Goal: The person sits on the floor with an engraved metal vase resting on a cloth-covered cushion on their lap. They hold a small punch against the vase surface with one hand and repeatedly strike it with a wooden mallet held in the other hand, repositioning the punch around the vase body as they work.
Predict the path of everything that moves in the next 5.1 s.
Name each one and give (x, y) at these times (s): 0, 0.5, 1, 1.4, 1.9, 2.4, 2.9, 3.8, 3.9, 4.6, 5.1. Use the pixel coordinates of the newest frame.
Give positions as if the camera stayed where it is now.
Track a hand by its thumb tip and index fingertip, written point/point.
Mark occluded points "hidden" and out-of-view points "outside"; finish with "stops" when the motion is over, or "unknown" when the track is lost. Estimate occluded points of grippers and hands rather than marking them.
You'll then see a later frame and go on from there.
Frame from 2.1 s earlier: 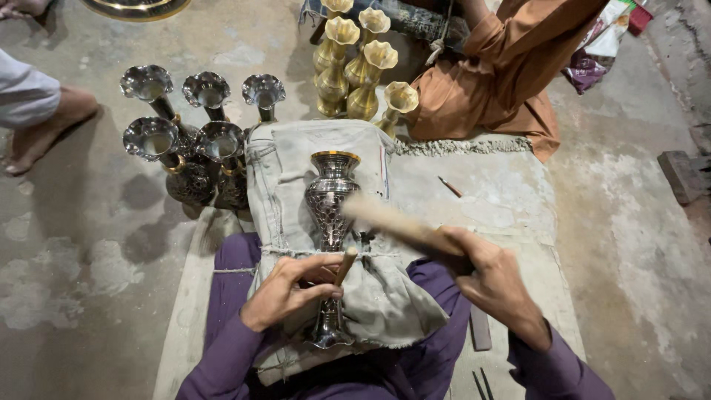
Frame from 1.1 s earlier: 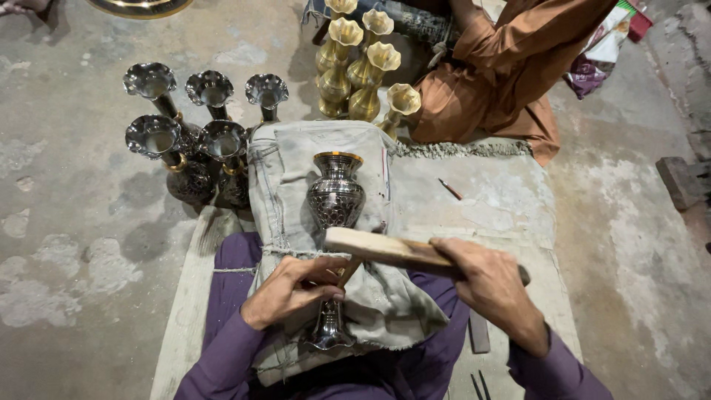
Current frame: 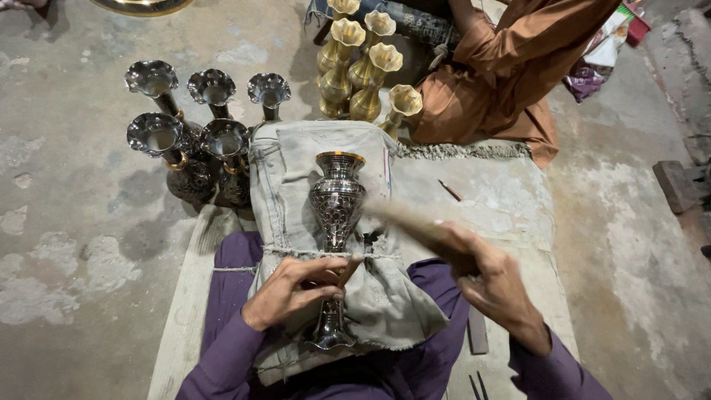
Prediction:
flat wooden mallet: (431, 237) (433, 248) (432, 258) (502, 271) (415, 226) (429, 237) (425, 248) (297, 359) (311, 338) (457, 243) (442, 261)
small engraving punch: (348, 271) (344, 273) (333, 266) (323, 254) (336, 256) (336, 259) (330, 258) (282, 253) (290, 253) (353, 272) (359, 270)
left hand: (338, 290)/(349, 259) (333, 294)/(345, 261) (324, 281)/(333, 251) (325, 278)/(326, 248) (333, 282)/(338, 247) (333, 283)/(338, 247) (328, 277)/(331, 244) (303, 265)/(283, 244) (309, 268)/(285, 244) (345, 292)/(355, 260) (351, 294)/(362, 262)
right hand: (459, 268)/(440, 227) (462, 266)/(442, 228) (468, 276)/(444, 237) (413, 296)/(428, 283) (436, 268)/(437, 220) (461, 254)/(430, 214) (458, 270)/(434, 228) (342, 352)/(324, 331) (347, 349)/(344, 322) (424, 294)/(437, 274) (439, 300)/(450, 257)

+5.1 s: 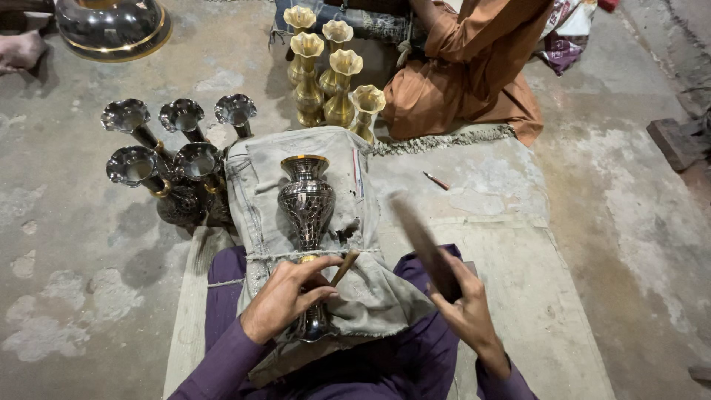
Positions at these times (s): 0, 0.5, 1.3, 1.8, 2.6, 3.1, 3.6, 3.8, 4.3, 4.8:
flat wooden mallet: (428, 250) (434, 248) (432, 248) (431, 267) (480, 272) (411, 268) (432, 250) (433, 248) (419, 264) (416, 266)
right hand: (431, 289)/(434, 245) (433, 282)/(434, 240) (436, 293)/(432, 249) (447, 290)/(435, 248) (391, 300)/(398, 292) (424, 287)/(429, 267) (443, 289)/(434, 260) (441, 286)/(436, 264) (442, 287)/(432, 256) (444, 289)/(435, 261)

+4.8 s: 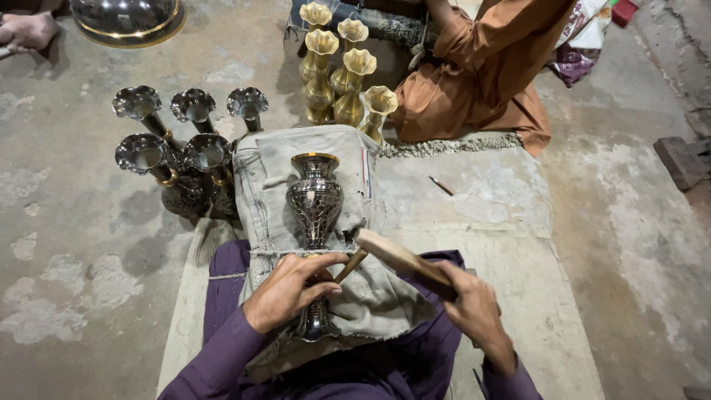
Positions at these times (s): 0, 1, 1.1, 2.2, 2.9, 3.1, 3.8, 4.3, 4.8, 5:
flat wooden mallet: (418, 270) (434, 254) (418, 268) (418, 269) (417, 264) (457, 236) (432, 242) (426, 243) (420, 264) (446, 234)
right hand: (445, 294)/(437, 266) (439, 293)/(436, 258) (443, 293)/(436, 259) (444, 290)/(432, 264) (447, 293)/(434, 262) (434, 284)/(432, 265) (436, 287)/(430, 247) (437, 279)/(439, 239) (444, 285)/(431, 245) (442, 278)/(440, 240)

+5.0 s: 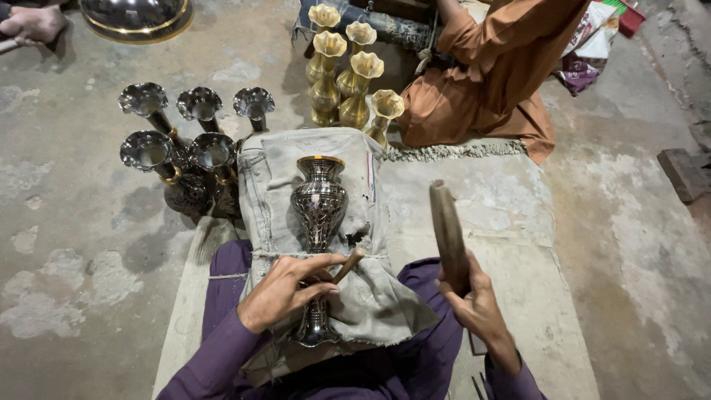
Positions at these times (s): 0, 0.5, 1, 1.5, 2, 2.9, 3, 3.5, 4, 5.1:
flat wooden mallet: (449, 240) (444, 241) (441, 244) (438, 254) (429, 258) (425, 250) (427, 245) (430, 249) (431, 249) (439, 256)
right hand: (443, 285)/(443, 246) (443, 285)/(438, 247) (442, 279)/(439, 245) (450, 279)/(441, 239) (458, 285)/(443, 246) (444, 281)/(438, 240) (444, 279)/(445, 237) (448, 281)/(447, 236) (454, 277)/(442, 234) (456, 282)/(441, 236)

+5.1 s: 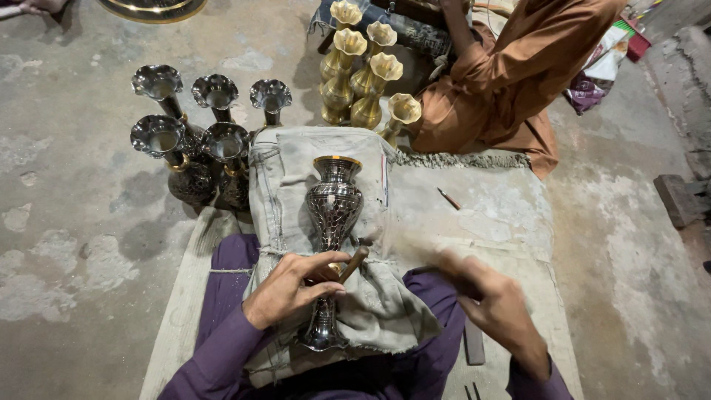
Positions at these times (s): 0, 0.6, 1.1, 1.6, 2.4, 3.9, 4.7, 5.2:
flat wooden mallet: (444, 264) (475, 238) (444, 262) (443, 265) (460, 255) (480, 239) (444, 243) (433, 243)
right hand: (459, 291)/(448, 245) (461, 275)/(472, 236) (466, 284)/(458, 243) (468, 290)/(458, 249) (465, 288)/(465, 250) (475, 276)/(476, 240) (412, 299)/(415, 273) (454, 274)/(454, 226)

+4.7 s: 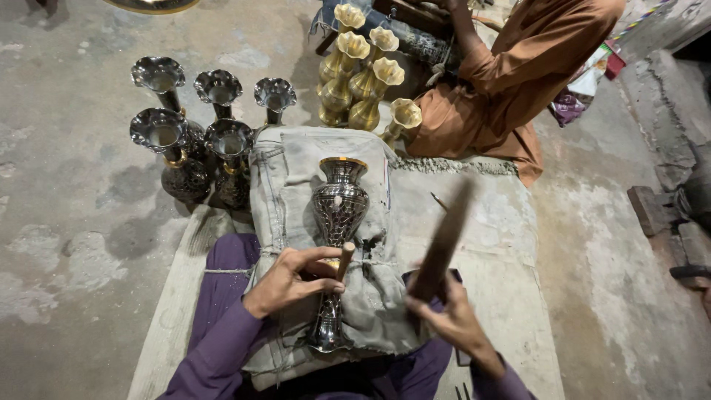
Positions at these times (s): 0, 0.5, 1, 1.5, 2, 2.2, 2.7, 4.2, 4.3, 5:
flat wooden mallet: (441, 247) (433, 246) (444, 254) (451, 263) (447, 228) (444, 247) (448, 250) (451, 249) (454, 226) (453, 251)
right hand: (409, 301)/(412, 275) (453, 276)/(455, 229) (466, 272)/(448, 231) (468, 279)/(443, 235) (463, 267)/(458, 223) (471, 266)/(453, 223) (467, 264)/(446, 227) (477, 265)/(458, 228) (474, 264)/(464, 221) (476, 267)/(450, 233)

